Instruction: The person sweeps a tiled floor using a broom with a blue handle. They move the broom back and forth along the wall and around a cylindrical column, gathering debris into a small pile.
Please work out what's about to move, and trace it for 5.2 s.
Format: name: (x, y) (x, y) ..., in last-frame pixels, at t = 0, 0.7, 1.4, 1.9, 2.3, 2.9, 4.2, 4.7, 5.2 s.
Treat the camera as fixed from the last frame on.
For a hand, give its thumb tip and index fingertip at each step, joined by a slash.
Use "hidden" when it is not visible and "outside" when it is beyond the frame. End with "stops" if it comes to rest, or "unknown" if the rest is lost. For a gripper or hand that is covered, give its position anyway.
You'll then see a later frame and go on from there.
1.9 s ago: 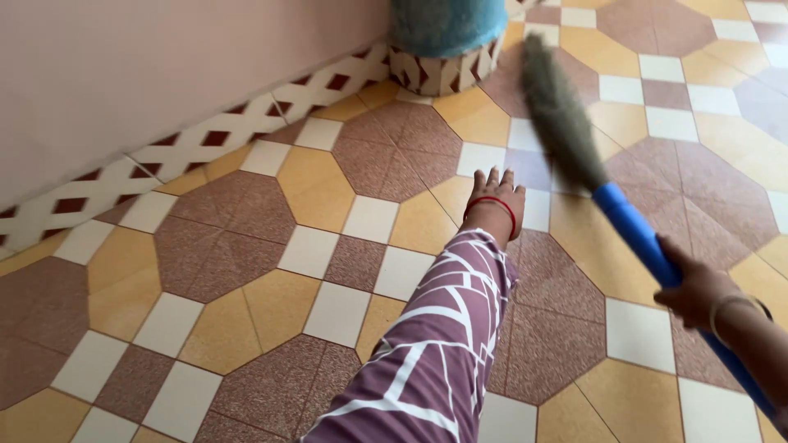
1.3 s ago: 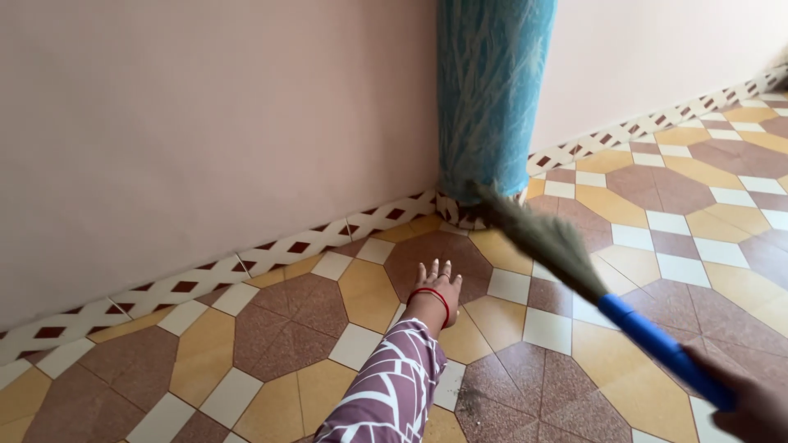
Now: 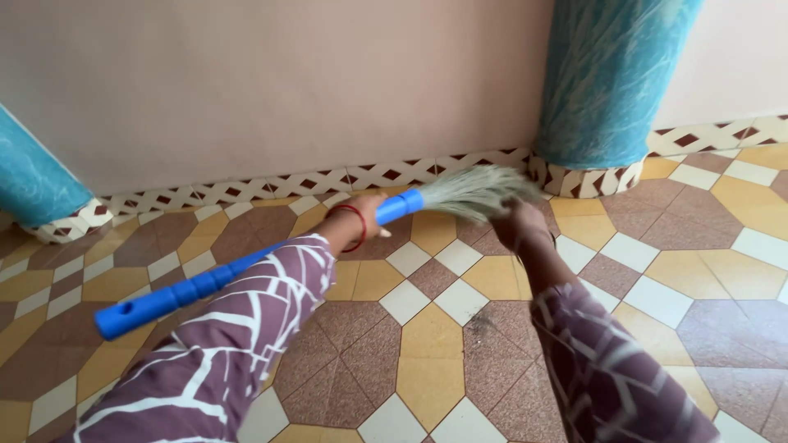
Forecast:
grass broom with blue handle: (376, 214) (346, 237) (355, 228) (344, 227) (368, 245) (344, 259) (350, 264) (346, 269) (332, 266)
left hand: (386, 235)/(384, 204) (347, 258)/(359, 218) (354, 236)/(364, 212) (340, 238)/(357, 208) (365, 255)/(385, 233) (340, 265)/(362, 243) (342, 273)/(366, 247) (344, 278)/(364, 256) (330, 278)/(345, 254)
right hand: (489, 215)/(503, 204) (603, 308)/(607, 291) (576, 301)/(582, 287) (579, 297)/(583, 283) (575, 293)/(580, 278) (568, 286)/(575, 270) (570, 295)/(576, 280) (571, 297)/(577, 282) (555, 293)/(560, 278)

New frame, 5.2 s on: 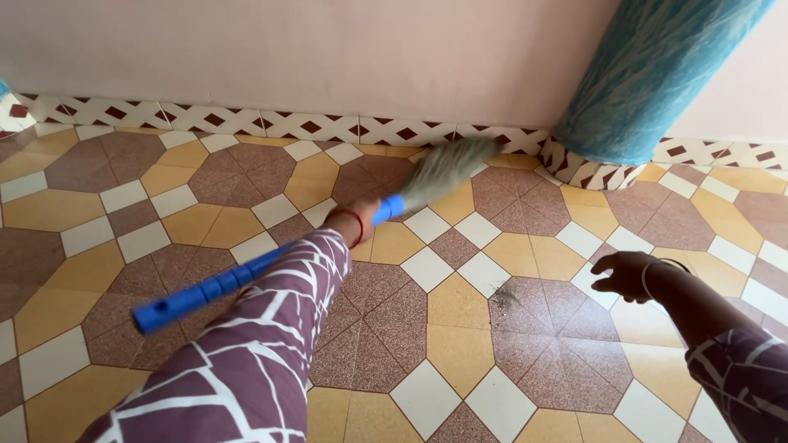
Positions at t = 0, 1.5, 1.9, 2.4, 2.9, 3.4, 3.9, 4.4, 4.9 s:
grass broom with blue handle: (364, 219) (389, 221) (367, 217) (360, 209) (367, 224) (352, 246) (357, 246) (374, 224) (386, 206)
left hand: (361, 231)/(378, 208) (388, 228)/(407, 210) (372, 223)/(386, 203) (346, 221)/(373, 193) (359, 227)/(365, 210) (341, 255)/(365, 229) (339, 258)/(369, 228) (358, 236)/(387, 211) (366, 223)/(398, 193)
right hand: (594, 286)/(595, 272) (582, 262)/(594, 227) (589, 267)/(601, 237) (585, 263)/(595, 239) (587, 267)/(597, 244) (588, 270)/(597, 252) (593, 282)/(601, 261) (595, 280)/(603, 260) (592, 274)/(600, 254)

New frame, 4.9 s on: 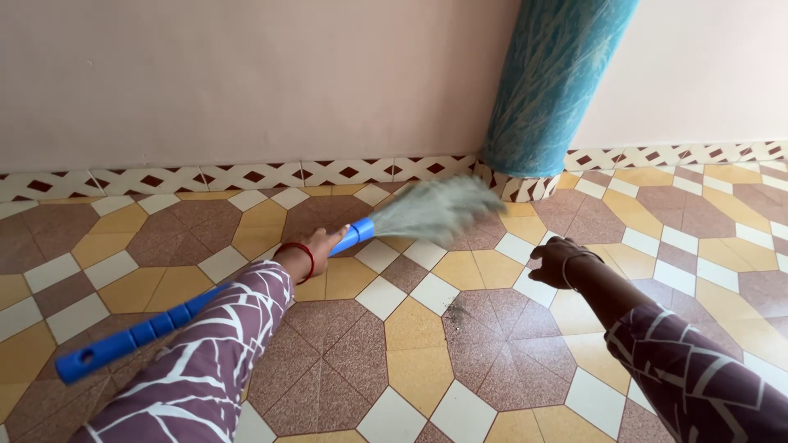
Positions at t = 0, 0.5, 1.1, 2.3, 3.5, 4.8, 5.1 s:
grass broom with blue handle: (335, 244) (352, 262) (478, 209) (611, 356) (577, 372) (510, 408) outside
left hand: (317, 263)/(345, 229) (334, 272)/(371, 245) (484, 247)/(460, 204) (460, 319)/(475, 278) (386, 300)/(401, 269) (386, 337)/(400, 295) (367, 330)/(377, 289)
right hand: (530, 276)/(534, 257) (535, 281)/(540, 263) (466, 196)/(474, 197) (606, 377)/(595, 327) (569, 391)/(573, 343) (491, 427)/(511, 370) outside

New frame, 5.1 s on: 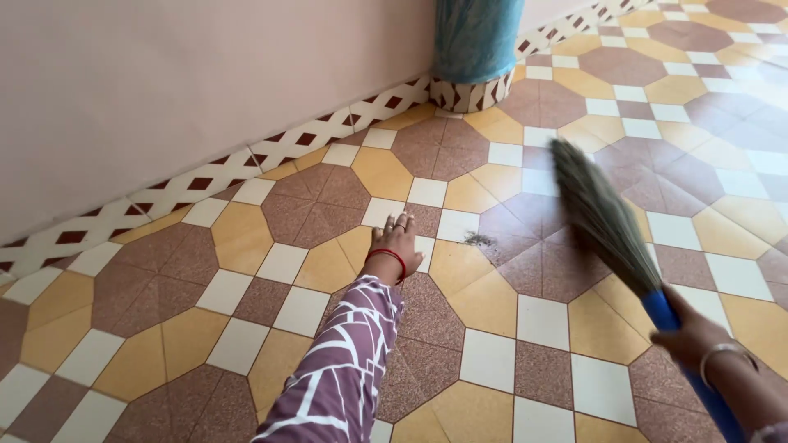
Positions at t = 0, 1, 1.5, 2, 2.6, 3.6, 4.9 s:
grass broom with blue handle: (666, 319) (590, 310) (648, 300) (589, 323) (737, 277) outside outside
left hand: (423, 254)/(412, 215) (443, 289)/(435, 250) (475, 292)/(471, 246) (511, 251)/(522, 215) (506, 257)/(489, 241) (554, 262)/(556, 227) (553, 263)/(558, 220)
right hand: (653, 338)/(665, 283) (586, 328)/(591, 279) (629, 312)/(667, 276) (585, 347)/(598, 302) (702, 319)/(705, 315) (761, 340)/(773, 343) (786, 305)/outside

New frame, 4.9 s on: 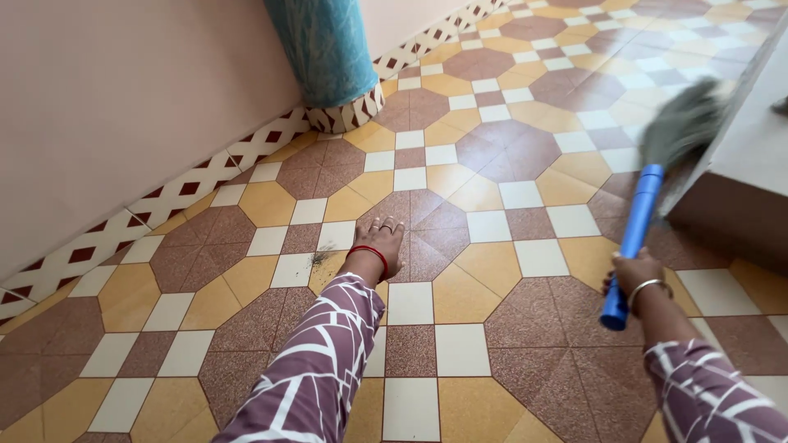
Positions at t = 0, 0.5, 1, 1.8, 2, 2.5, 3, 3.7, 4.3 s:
grass broom with blue handle: (645, 194) (506, 167) (408, 241) (545, 239) (432, 248) (507, 213) (365, 228) (388, 129) (399, 181)
left hand: (401, 263)/(401, 222) (403, 263)/(406, 225) (394, 247)/(397, 207) (390, 249)/(407, 216) (409, 252)/(420, 216) (321, 248)/(331, 210) (292, 235)/(291, 197) (266, 232)/(250, 189) (277, 239)/(264, 198)
right hand: (612, 255)/(620, 256) (528, 227)/(532, 212) (490, 332)/(479, 288) (560, 374)/(582, 327) (481, 377)/(486, 327) (511, 327)/(532, 283) (473, 304)/(457, 256) (512, 196)/(484, 158) (479, 219)/(477, 209)

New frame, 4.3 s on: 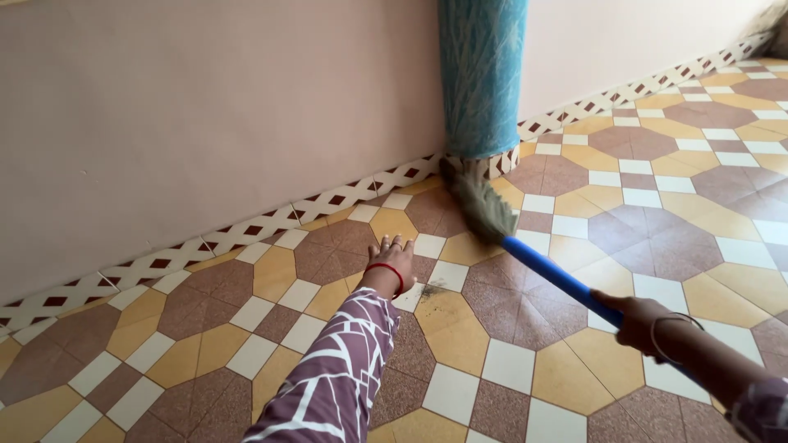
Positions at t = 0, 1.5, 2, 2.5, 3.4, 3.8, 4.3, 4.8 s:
grass broom with blue handle: (529, 256) (564, 244) (564, 271) (599, 262) (749, 267) (729, 307) (642, 286) outside
left hand: (411, 278)/(409, 239) (422, 282)/(423, 242) (426, 281)/(429, 242) (429, 280)/(434, 244) (498, 306)/(502, 266) (521, 320)/(526, 284) (559, 299)/(558, 267) (611, 175)/(599, 160)
right hand: (608, 320)/(606, 308) (673, 346)/(643, 293) (675, 370)/(638, 312) (703, 382)/(672, 317) outside outside/(784, 396) outside/(785, 393) outside

